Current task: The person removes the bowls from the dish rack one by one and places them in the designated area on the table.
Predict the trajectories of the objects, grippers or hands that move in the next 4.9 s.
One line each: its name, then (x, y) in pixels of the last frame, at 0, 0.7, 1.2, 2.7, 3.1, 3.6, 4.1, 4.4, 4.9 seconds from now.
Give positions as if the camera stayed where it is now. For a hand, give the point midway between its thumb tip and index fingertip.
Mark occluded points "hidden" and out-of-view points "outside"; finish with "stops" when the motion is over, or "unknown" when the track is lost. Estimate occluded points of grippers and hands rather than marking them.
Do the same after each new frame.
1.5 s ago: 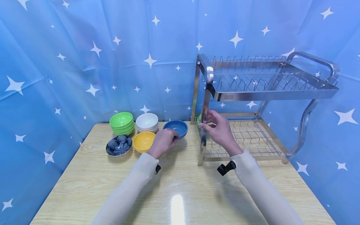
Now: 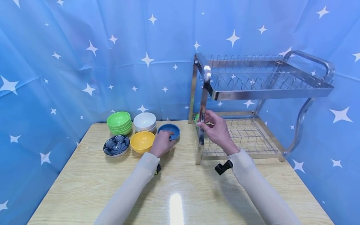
green bowl: (199, 121) (199, 121) (199, 121) (205, 122) (207, 120) (209, 118) (211, 118) (213, 119) (220, 123)
left hand: (180, 138) (190, 127) (205, 121) (209, 118) stops
right hand: (202, 119) (202, 119) (209, 116) (211, 122) (214, 120) (218, 119) (220, 120) (224, 123) (235, 128)

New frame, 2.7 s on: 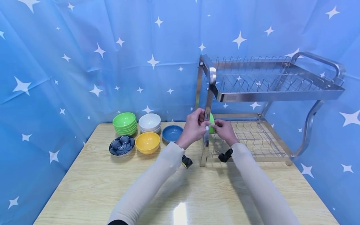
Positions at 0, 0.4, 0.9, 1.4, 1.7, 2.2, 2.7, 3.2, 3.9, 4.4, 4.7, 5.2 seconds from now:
green bowl: (210, 123) (212, 122) (215, 120) (216, 120) (218, 121) (225, 124) (228, 127) (213, 137) (202, 142) (188, 134) (175, 123) (148, 110)
left hand: (213, 119) (214, 119) (214, 120) (214, 120) (214, 120) (215, 121) (210, 121) (205, 136) (197, 152) (184, 144) (172, 133) (151, 118)
right hand: (216, 123) (219, 122) (223, 120) (225, 122) (229, 125) (240, 130) (245, 135) (233, 145) (220, 150) (218, 134) (218, 123) (212, 115)

